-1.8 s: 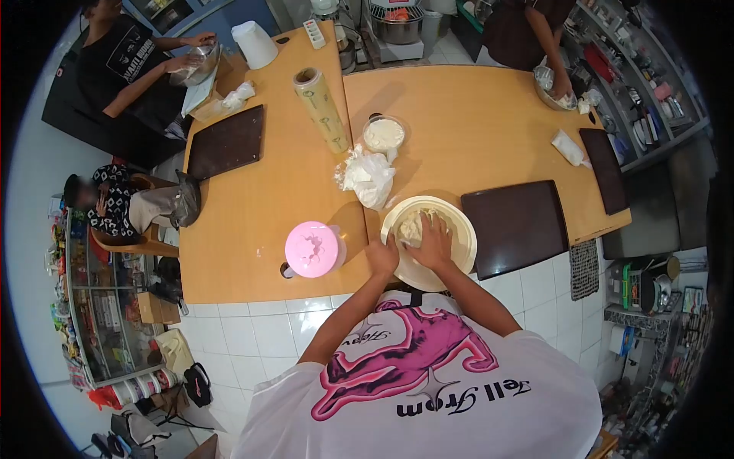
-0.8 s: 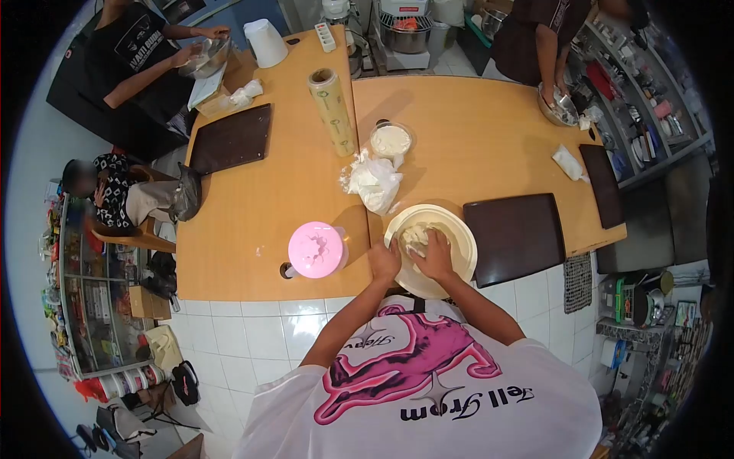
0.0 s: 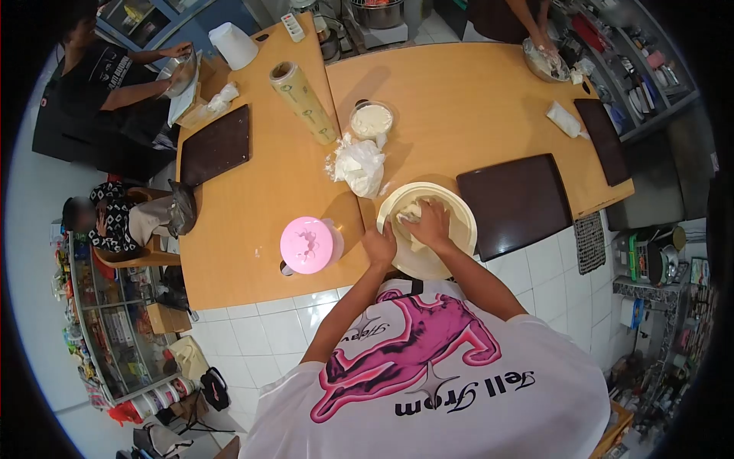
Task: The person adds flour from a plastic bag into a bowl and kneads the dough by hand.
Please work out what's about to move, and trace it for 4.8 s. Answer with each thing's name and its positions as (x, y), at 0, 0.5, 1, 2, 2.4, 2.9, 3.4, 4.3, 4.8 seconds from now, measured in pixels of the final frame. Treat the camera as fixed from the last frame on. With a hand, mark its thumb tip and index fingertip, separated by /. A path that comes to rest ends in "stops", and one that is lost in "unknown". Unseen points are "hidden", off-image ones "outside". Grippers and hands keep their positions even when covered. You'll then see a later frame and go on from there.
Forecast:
lump of pale dough: (415, 216) (413, 223) (414, 222) (426, 240) (423, 232) (427, 231) (433, 221) (418, 232) (423, 242)
right hand: (403, 220)/(420, 202) (406, 235)/(416, 212) (407, 237)/(415, 212) (432, 254)/(427, 234) (419, 250)/(414, 218) (427, 243)/(421, 223) (432, 221)/(438, 207) (413, 246)/(402, 225) (431, 258)/(413, 245)

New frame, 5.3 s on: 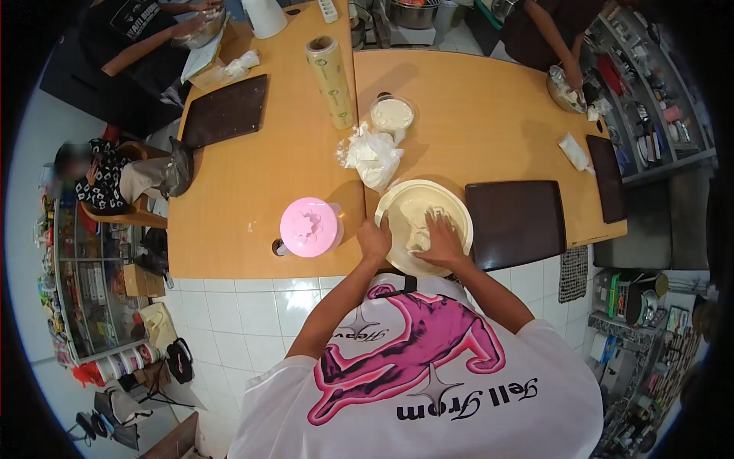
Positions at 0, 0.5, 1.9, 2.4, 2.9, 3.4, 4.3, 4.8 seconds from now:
lump of pale dough: (427, 235) (420, 243) (435, 237) (420, 246) (421, 241) (427, 235) (407, 239) (417, 260)
right hand: (416, 254)/(430, 214) (414, 259)/(421, 231) (444, 219)/(431, 219) (414, 251)/(416, 243) (418, 248)/(420, 227) (421, 238)/(425, 221) (408, 245)/(406, 232) (424, 266)/(413, 258)

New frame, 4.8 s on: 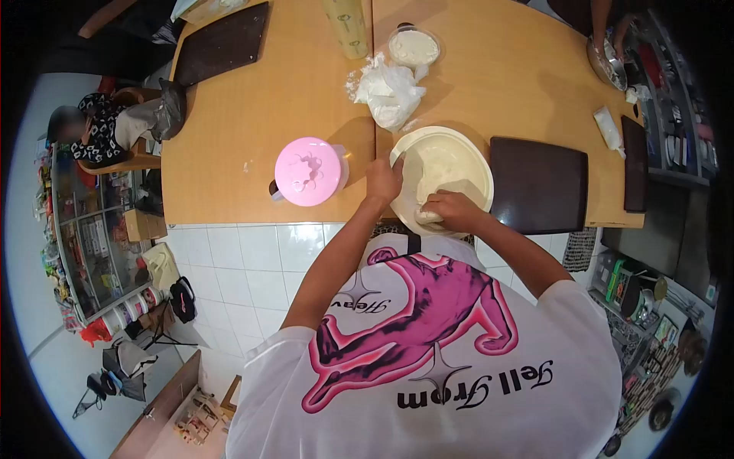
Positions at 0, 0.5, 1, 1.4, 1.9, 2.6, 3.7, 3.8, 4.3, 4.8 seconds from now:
lump of pale dough: (429, 215) (417, 183) (412, 189) (426, 204) (418, 179) (428, 199) (426, 204) (426, 211) (421, 181) (448, 217)
right hand: (436, 222)/(425, 211) (416, 194)/(414, 177) (410, 199)/(409, 180) (429, 213)/(422, 196) (417, 193)/(417, 175) (432, 207)/(425, 197) (429, 216)/(423, 202) (432, 224)/(425, 214) (418, 193)/(417, 178) (458, 220)/(446, 215)

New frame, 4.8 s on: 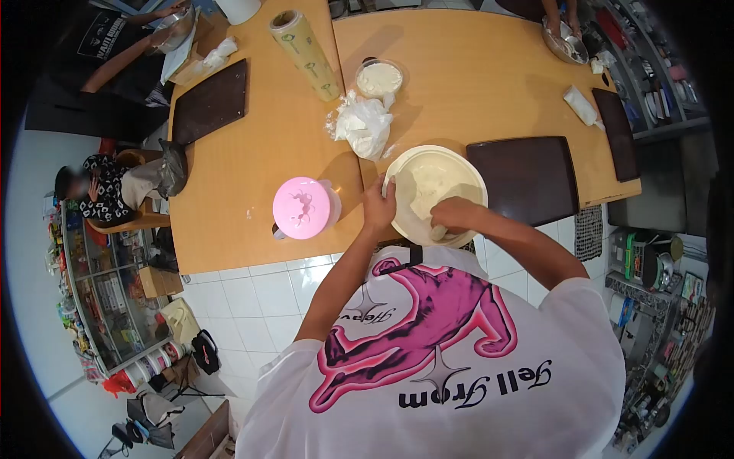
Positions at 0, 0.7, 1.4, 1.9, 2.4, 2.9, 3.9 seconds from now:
lump of pale dough: (439, 228) (440, 229) (431, 182) (433, 198) (437, 191) (439, 208) (443, 189)
right hand: (449, 229)/(437, 228) (447, 228)/(436, 230) (438, 195)/(429, 172) (430, 214)/(428, 187) (430, 232)/(428, 197) (432, 218)/(432, 203) (442, 204)/(442, 186)

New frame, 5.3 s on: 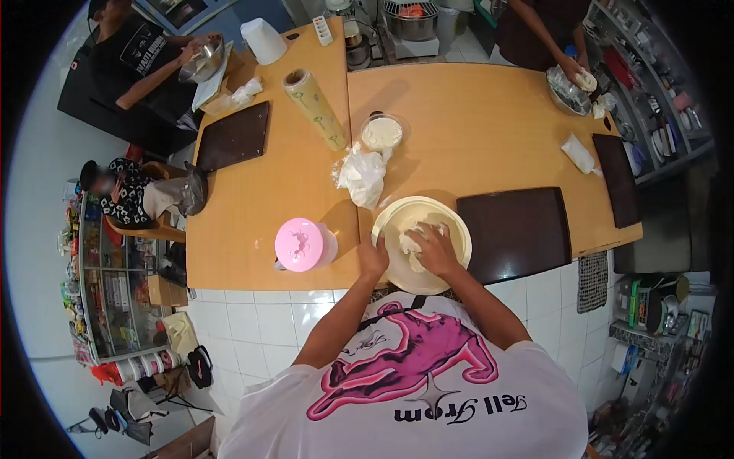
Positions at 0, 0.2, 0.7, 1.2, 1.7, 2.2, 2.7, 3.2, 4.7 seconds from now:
cream plastic mixing bowl: (422, 244) (423, 244) (423, 240) (420, 235) (422, 234) stops
lump of pale dough: (417, 242) (417, 240) (423, 232) (435, 236) (430, 239) stops
right hand: (417, 256)/(408, 234) (410, 265)/(403, 236) (418, 234)/(418, 221) (440, 253)/(436, 226) (426, 261)/(415, 236) (429, 258)/(414, 236) (429, 227)/(426, 209) (425, 241)/(425, 202) (418, 221)/(419, 191)

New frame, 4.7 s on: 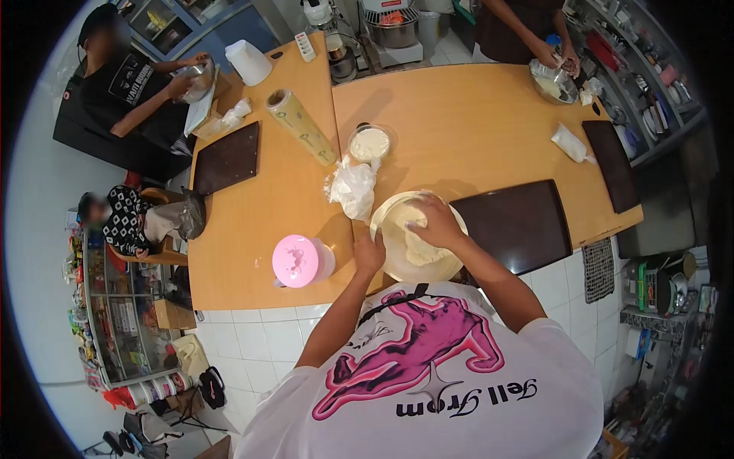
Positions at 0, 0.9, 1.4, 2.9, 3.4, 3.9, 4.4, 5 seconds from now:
right hand: (410, 228)/(409, 198) (416, 231)/(424, 220) (419, 226)/(424, 220) (421, 256)/(416, 219) (411, 265)/(395, 239) (420, 260)/(407, 248) (414, 230)/(417, 211) (429, 247)/(426, 236)

